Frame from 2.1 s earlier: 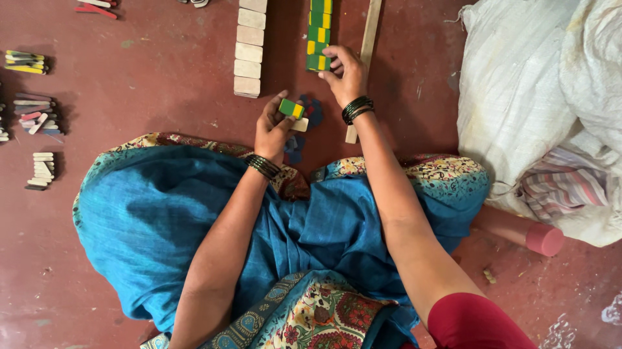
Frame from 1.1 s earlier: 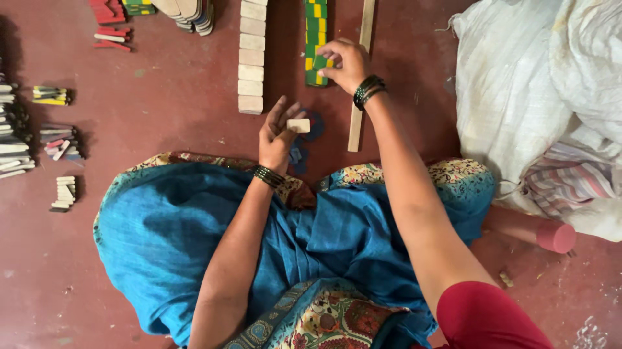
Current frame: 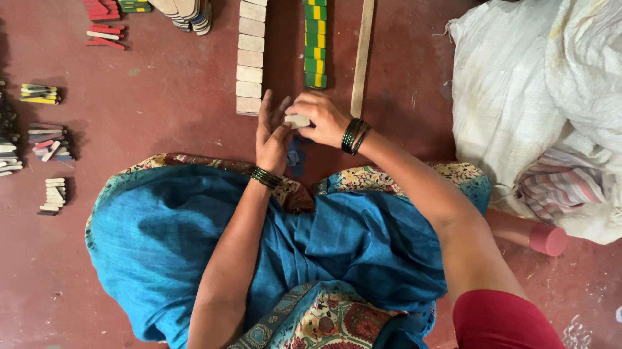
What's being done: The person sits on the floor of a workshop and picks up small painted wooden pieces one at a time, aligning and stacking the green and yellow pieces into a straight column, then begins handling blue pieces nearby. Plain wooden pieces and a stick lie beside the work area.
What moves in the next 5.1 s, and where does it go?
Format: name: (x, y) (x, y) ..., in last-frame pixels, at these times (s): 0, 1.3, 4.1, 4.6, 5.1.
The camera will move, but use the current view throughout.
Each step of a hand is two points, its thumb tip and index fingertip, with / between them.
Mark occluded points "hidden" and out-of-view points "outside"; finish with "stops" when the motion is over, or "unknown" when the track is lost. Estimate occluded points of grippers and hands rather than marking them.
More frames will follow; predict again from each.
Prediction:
green and yellow tile with plain back: (296, 121) (318, 51) (314, 45) stops
small stack of green and yellow tiles: hidden hidden (161, 15) (160, 24) (158, 33)
left hand: (285, 125)/(269, 93) (282, 121)/(283, 98) (164, 113)/(158, 98) stops
right hand: (298, 127)/(289, 112) (326, 42)/(316, 37) (161, 28)/(142, 1) unknown

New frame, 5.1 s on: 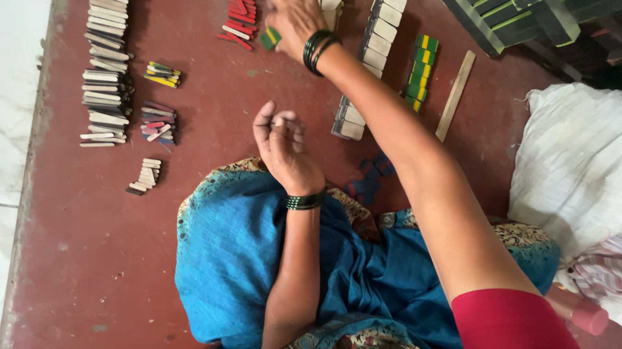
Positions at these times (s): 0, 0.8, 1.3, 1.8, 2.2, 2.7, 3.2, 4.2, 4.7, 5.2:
small stack of green and yellow tiles: (270, 38) (368, 195) (384, 243) outside (429, 210) (358, 106) (347, 99) (367, 121) hidden hidden
green tile with yellow stripe and plain back: hidden hidden hidden hidden hidden (378, 157) (380, 155) (411, 86) (408, 87) (407, 88)
left hand: (275, 122)/(266, 107) (347, 150)/(375, 165) (378, 203)/(394, 217) (548, 284)/(563, 289) (531, 155)/(579, 190) (351, 64)/(372, 79) (336, 60)/(359, 72) (370, 90)/(383, 101) (392, 141)/(378, 104) (396, 151)/(379, 107)
right hand: (271, 53)/(267, 33) (376, 209)/(376, 190) (388, 263)/(395, 242) outside (558, 291)/(578, 292) (399, 153)/(399, 144) (377, 160)/(380, 142) (418, 86)/(413, 77) (413, 86)/(410, 79) (415, 99)/(395, 80)

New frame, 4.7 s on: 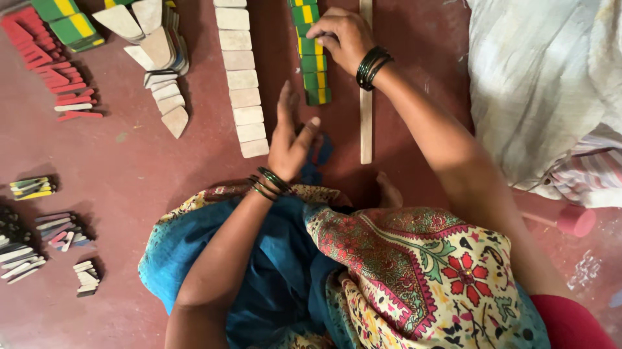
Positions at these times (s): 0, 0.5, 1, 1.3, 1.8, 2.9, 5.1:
small stack of green and yellow tiles: hidden hidden hidden hidden (303, 127) (309, 123) (288, 105)
left hand: (313, 121)/(284, 84) (324, 128)/(288, 86) (324, 125)/(288, 82) (324, 123)/(289, 79) (260, 93)/(298, 69) (310, 100)/(311, 80) (234, 83)/(284, 58)
right hand: (321, 37)/(312, 32) (330, 50)/(295, 42) (342, 59)/(330, 23) (337, 61)/(329, 20) (319, 120)/(314, 81) (330, 30)/(319, 16) (311, 5)/outside

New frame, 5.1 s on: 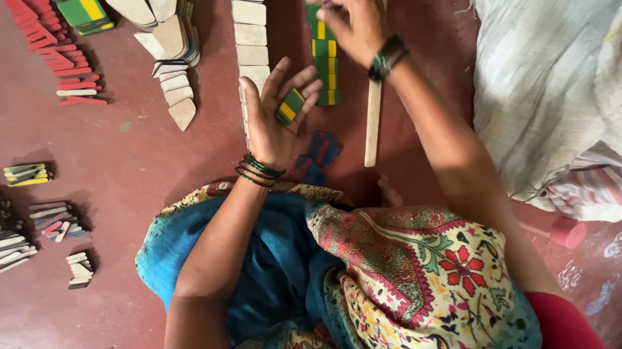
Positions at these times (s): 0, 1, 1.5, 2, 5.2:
left hand: (240, 81)/(288, 60) (191, 77)/(241, 29) (195, 85)/(242, 44) (205, 83)/(246, 47) unknown

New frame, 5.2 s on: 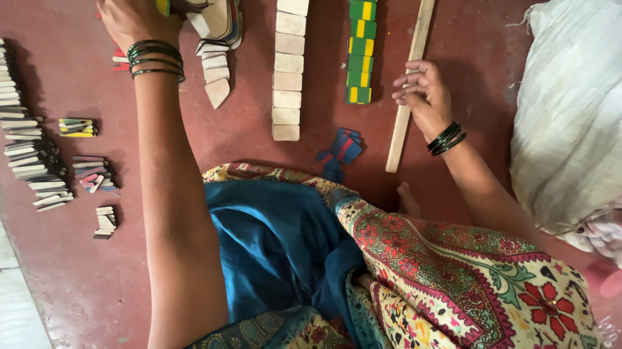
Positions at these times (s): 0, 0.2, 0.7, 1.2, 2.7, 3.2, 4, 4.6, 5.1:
bunch of green and yellow tiles: hidden (164, 7) (247, 66) (345, 140) (348, 112) (344, 107) (344, 107) (343, 111) (347, 107)
right hand: (408, 93)/(408, 66) (407, 92)/(407, 64) (357, 94)/(350, 74) (348, 132)/(345, 105) (339, 136)/(359, 77) (359, 118)/(369, 67) (348, 120)/(357, 76) (359, 105)/(360, 77) (351, 119)/(368, 68)

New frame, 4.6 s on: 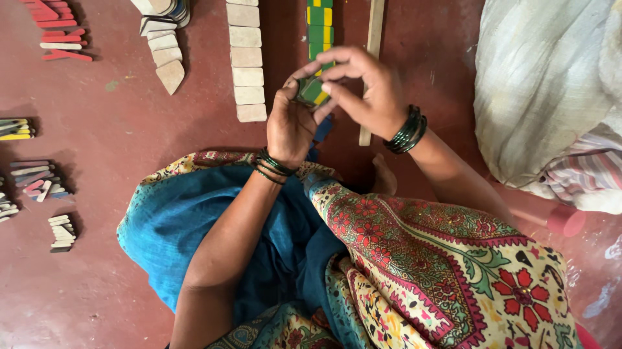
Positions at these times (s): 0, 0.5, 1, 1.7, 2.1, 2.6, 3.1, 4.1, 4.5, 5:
bunch of green and yellow tiles: (311, 91) (315, 88) (283, 83) (283, 81) (284, 81) (283, 83) (284, 83) (279, 85) (272, 82) (259, 82)
left hand: (290, 84)/(313, 67) (295, 83)/(316, 61) (265, 75)/(284, 54) (264, 74)/(285, 52) (266, 73)/(285, 51) (265, 75)/(286, 52) (265, 76)/(286, 55) (262, 76)/(281, 56) (257, 75)/(272, 56) (244, 76)/(259, 55)
right hand: (327, 84)/(324, 54) (320, 99)/(331, 44) (333, 52)/(324, 30) (331, 29)/(324, 12) (337, 4)/outside (341, 4)/outside (337, 19)/(325, 10) (332, 31)/(310, 28) (326, 43)/(309, 38) (302, 70)/(304, 71)

